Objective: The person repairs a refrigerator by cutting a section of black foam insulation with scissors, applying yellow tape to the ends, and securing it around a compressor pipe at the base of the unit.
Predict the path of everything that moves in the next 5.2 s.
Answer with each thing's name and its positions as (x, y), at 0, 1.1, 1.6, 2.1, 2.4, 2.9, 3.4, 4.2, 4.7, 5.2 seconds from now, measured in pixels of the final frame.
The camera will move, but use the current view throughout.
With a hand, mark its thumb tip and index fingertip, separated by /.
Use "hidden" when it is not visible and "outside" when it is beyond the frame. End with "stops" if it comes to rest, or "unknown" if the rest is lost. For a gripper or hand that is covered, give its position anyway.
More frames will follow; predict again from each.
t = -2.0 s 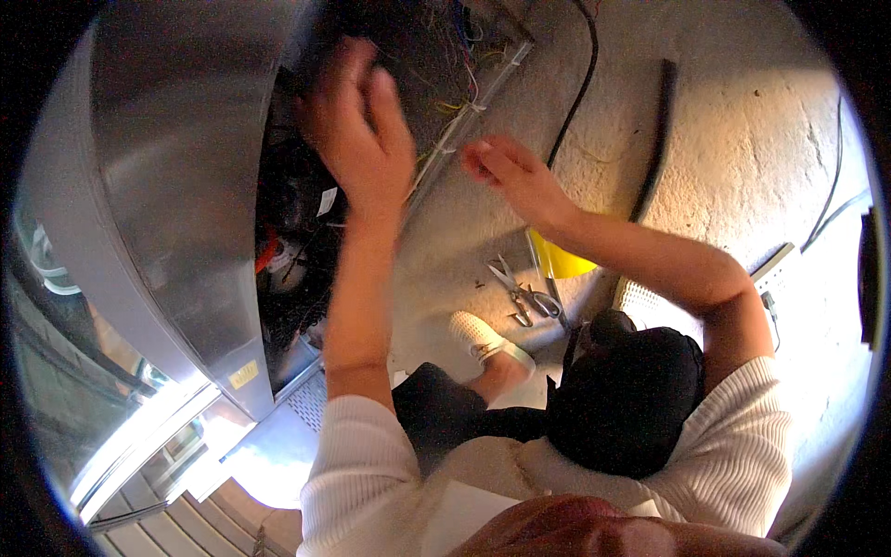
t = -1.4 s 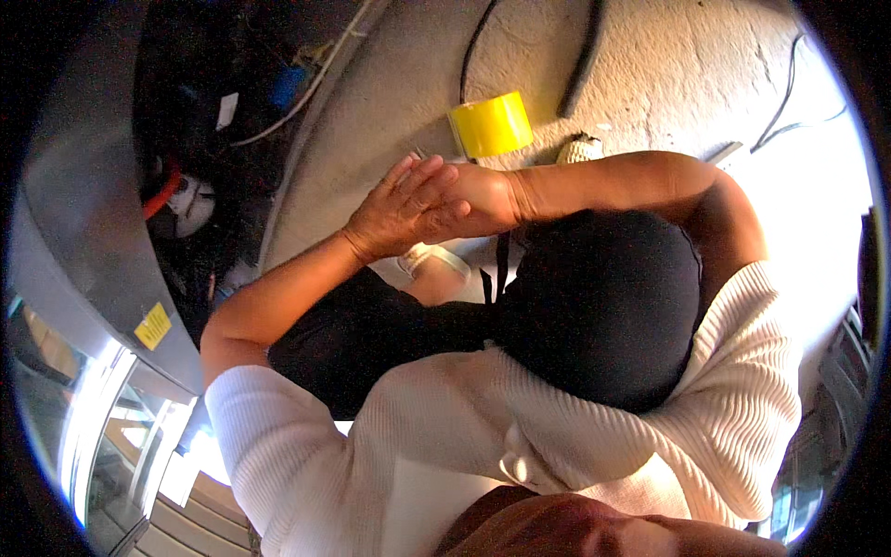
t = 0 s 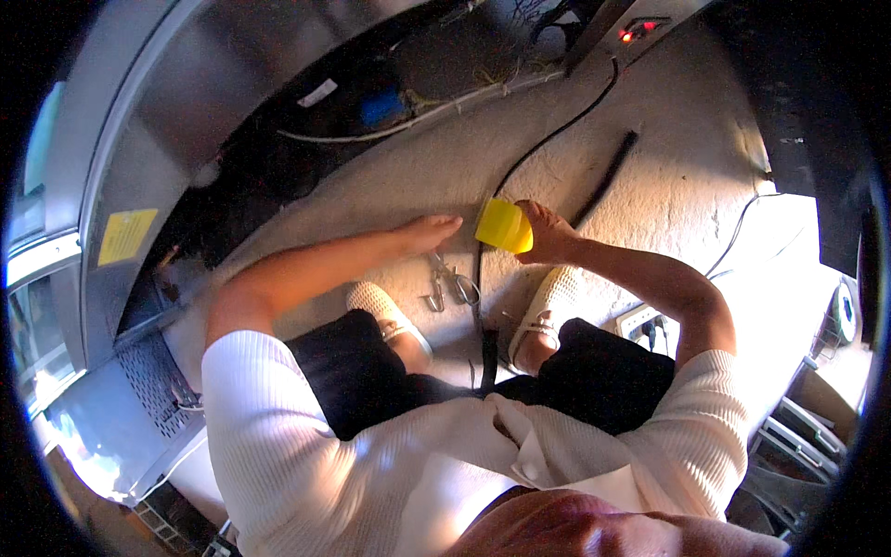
yellow tape roll: (504, 226) (504, 218) (499, 214) (499, 214) (498, 211) (499, 211) (505, 214) (466, 290) (434, 375) (423, 416)
left hand: (461, 220)/(460, 228) (452, 176)/(458, 199) (464, 194)/(464, 192) (466, 195)/(462, 192) (472, 199)/(468, 194) (465, 191)/(468, 180) (488, 256)/(501, 204) (454, 274)/(467, 257) (423, 361)/(428, 349) (436, 386)/(437, 380)
right hand: (520, 256)/(516, 204) (511, 246)/(512, 192) (508, 245)/(512, 188) (509, 246)/(513, 190) (504, 245)/(513, 187) (502, 243)/(513, 186) (497, 248)/(509, 189) (503, 216)/(505, 186) (438, 300)/(445, 277) (477, 313)/(477, 306)

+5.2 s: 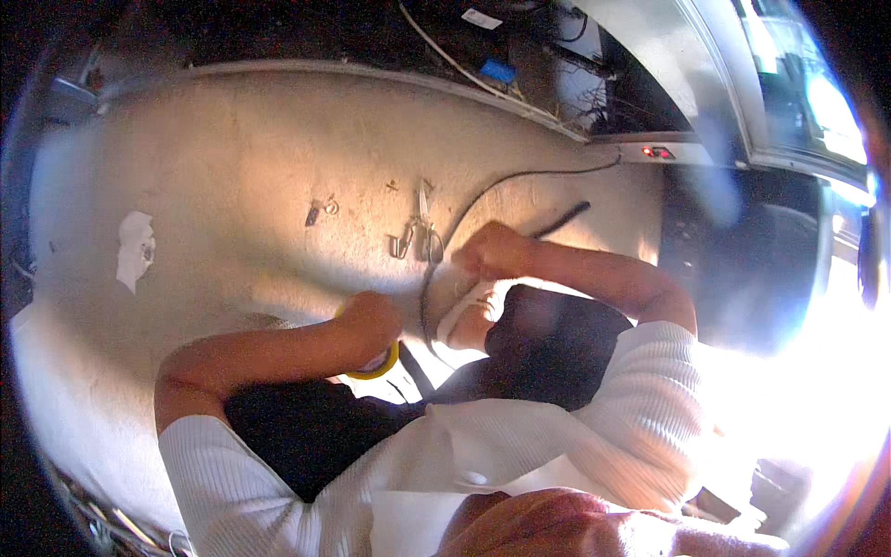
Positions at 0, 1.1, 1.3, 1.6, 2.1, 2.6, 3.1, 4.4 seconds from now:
yellow tape roll: (373, 362) (436, 364) (427, 355) (414, 345) (415, 297) (438, 292) (437, 249) (302, 247)
scissors: (419, 226) (419, 226) (419, 226) (419, 226) (419, 226) (419, 226) (419, 226) (294, 247)
left hand: (375, 335)/(376, 329) (466, 381)/(482, 374) (469, 373)/(488, 370) (445, 360)/(454, 356) (447, 326)/(452, 313) (448, 322)/(478, 290) (419, 278)/(425, 267) (312, 259)/(315, 235)
right hand: (470, 268)/(475, 261) (520, 377)/(536, 333) (524, 366)/(543, 325) (501, 339)/(512, 308) (477, 314)/(466, 320) (488, 282)/(474, 285) (455, 261)/(456, 248) (330, 278)/(328, 264)

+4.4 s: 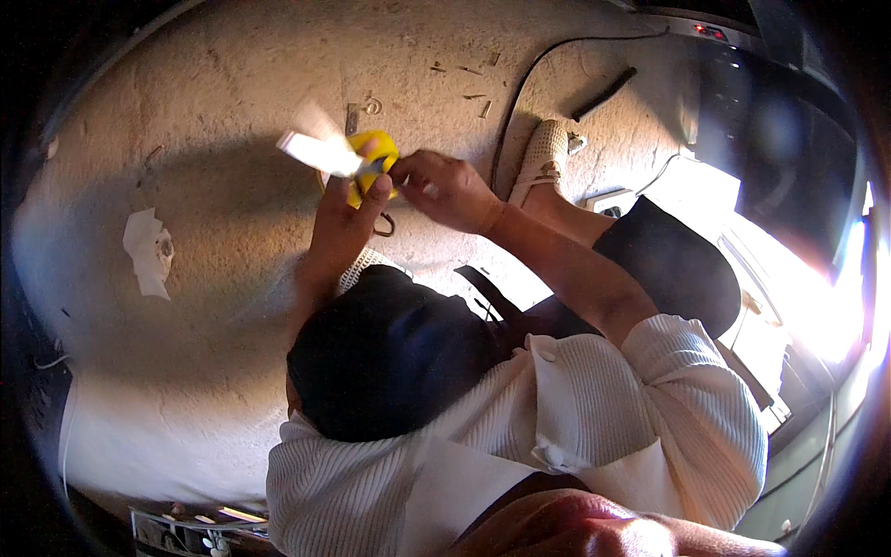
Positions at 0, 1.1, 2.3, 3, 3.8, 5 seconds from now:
yellow tape roll: (365, 164) (366, 186) (360, 191) (363, 189) (312, 197) (604, 258)
scissors: (348, 167) (335, 208) (335, 208) (333, 212) (256, 214) (580, 253)
black foam insulation tube: (604, 95) (604, 95) (604, 95) (604, 95) (604, 95) (641, 91)
bunch of small screws: (471, 86) (480, 86) (486, 102) (419, 126) stops
left hand: (385, 175)/(373, 146) (363, 187)/(370, 184) (368, 189)/(375, 186) (363, 189)/(369, 186) (285, 171)/(294, 170) (614, 236)/(599, 220)
right hand: (404, 190)/(398, 175) (476, 77)/(477, 70) (488, 106)/(482, 102) (423, 134)/(435, 116) (527, 102)/(543, 121) (614, 72)/(614, 57)

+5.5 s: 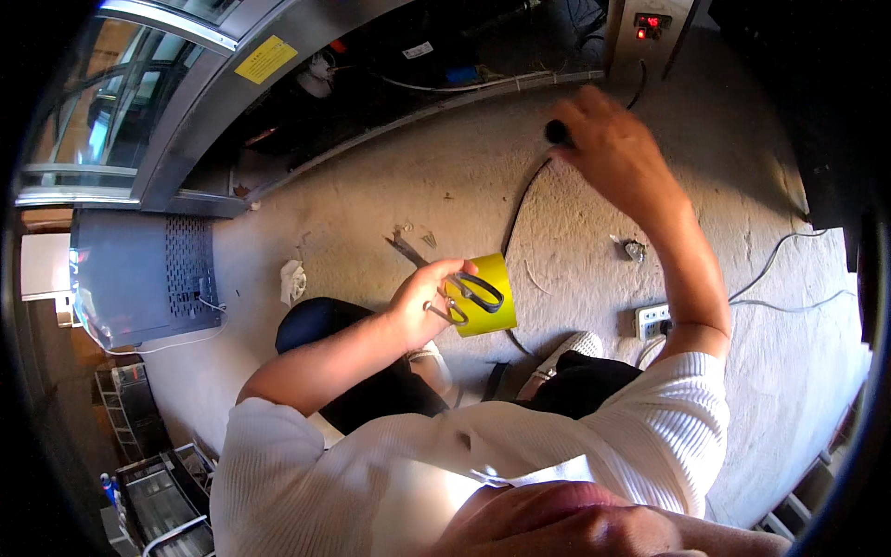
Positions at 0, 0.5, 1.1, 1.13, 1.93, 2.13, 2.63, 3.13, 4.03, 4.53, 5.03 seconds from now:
yellow tape roll: (480, 294) (453, 294) (451, 300) (448, 301) (459, 281) (465, 278) (465, 278) (432, 313) (453, 308) (444, 320) (457, 324)
scissors: (443, 280) (421, 284) (409, 285) (405, 285) (421, 271) (421, 266) (410, 283) (399, 299) (397, 299) (404, 315) (427, 326)
black foam insulation tube: (558, 134) (518, 153) (493, 187) (488, 198) (425, 268) (409, 264) (403, 221) (433, 208) (426, 268) (415, 279) (429, 288)
crumpled shiny scrap: (633, 251) (633, 251) (633, 251) (633, 251) (633, 251) (633, 251) (633, 251) (633, 251) (633, 251) (632, 247) (526, 342)
left hand: (458, 262)/(471, 272) (429, 262)/(441, 276) (411, 261)/(424, 281) (409, 262)/(423, 281) (420, 241)/(436, 270) (426, 250)/(435, 276) (433, 274)/(450, 292) (412, 287)/(428, 295) (411, 282)/(427, 290) (418, 291)/(436, 307) (437, 299)/(452, 318)
right hand: (560, 151)/(560, 117) (538, 142)/(543, 99) (465, 165)/(456, 133) (450, 172)/(440, 142) (470, 344)/(463, 330) (466, 330)/(465, 314) (458, 312)/(454, 281) (462, 309)/(455, 262) (518, 283)/(507, 270) (632, 250)/(637, 238) (515, 349)/(518, 333)

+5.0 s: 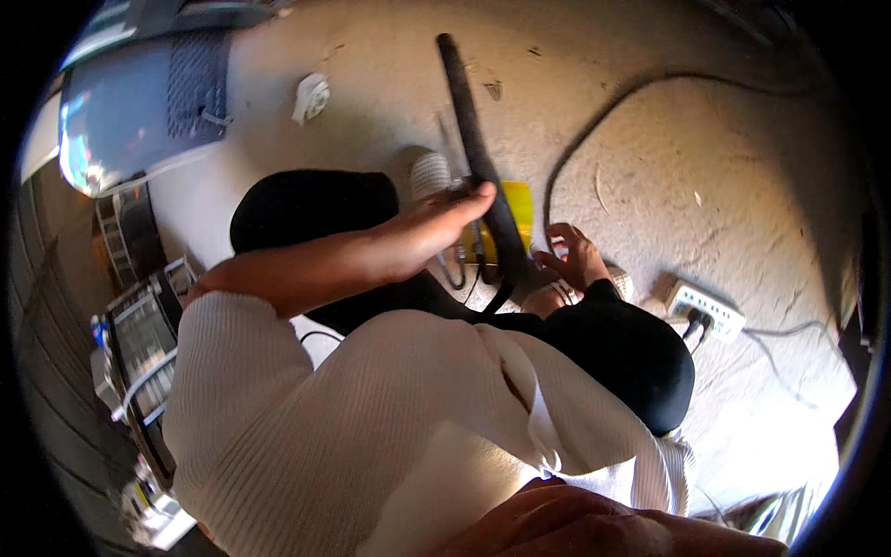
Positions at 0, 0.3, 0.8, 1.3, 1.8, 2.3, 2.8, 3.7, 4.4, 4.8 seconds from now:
yellow tape roll: (501, 220) (531, 215) (587, 167) (574, 159) (515, 151) (188, 423) hidden hidden outside outside
scissors: (462, 209) (485, 182) (583, 149) (606, 201) (710, 280) hidden hidden hidden outside outside
black foam insulation tube: (482, 164) (510, 145) (579, 87) (546, 79) (464, 96) (110, 274) hidden hidden outside outside
left hand: (488, 183)/(495, 204) (506, 171)/(524, 192) (593, 108)/(606, 142) (579, 89)/(603, 127) (486, 138)/(516, 154) (103, 364)/(191, 321) unknown
right hand: (546, 249)/(555, 232) (594, 239)/(591, 238) (711, 359)/(778, 330) (622, 359)/(636, 331) (535, 410)/(533, 389) (486, 542)/(525, 529) (578, 549)/(579, 539) (331, 472)/(334, 465) outside outside

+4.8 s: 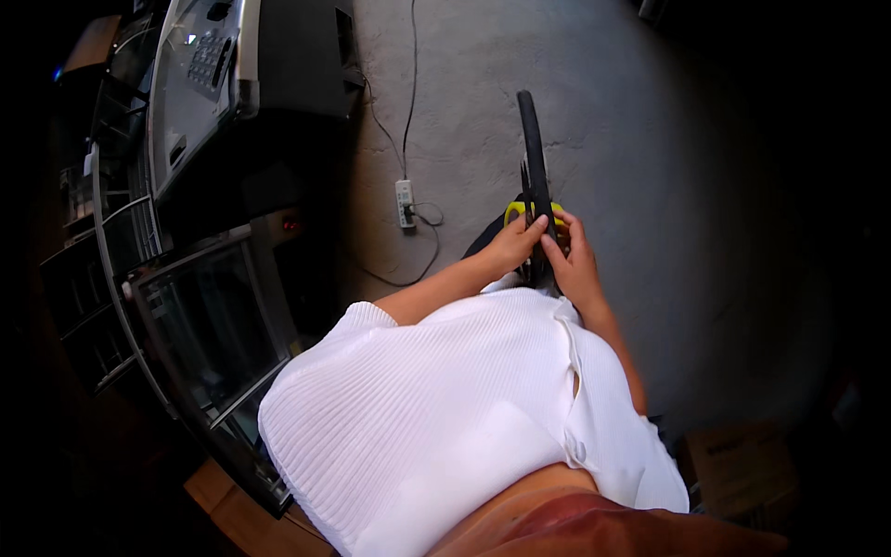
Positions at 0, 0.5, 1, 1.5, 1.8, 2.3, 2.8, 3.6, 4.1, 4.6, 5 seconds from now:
yellow tape roll: (535, 219) (543, 105) (567, 36) outside outside outside (407, 10) (405, 19) (404, 33) stops
scissors: (528, 209) (535, 90) (553, 21) outside outside outside outside (406, 7) stops
black foam insulation tube: (537, 178) (615, 85) (623, 18) outside outside outside outside (403, 12) outside stops
left hand: (544, 217)/(555, 223) (538, 91)/(552, 110) (555, 22)/(572, 45) outside/(528, 3) outside outside (406, 6)/(396, 18) (409, 19)/(397, 19) (412, 35)/(404, 33) (419, 37)/(413, 35) (409, 32)/(406, 36)
right hand: (547, 238)/(555, 214) (621, 106)/(619, 106) (627, 46)/(625, 43) outside outside outside outside (423, 8)/(419, 4) outside (406, 10)/(403, 11) (397, 15)/(402, 16)

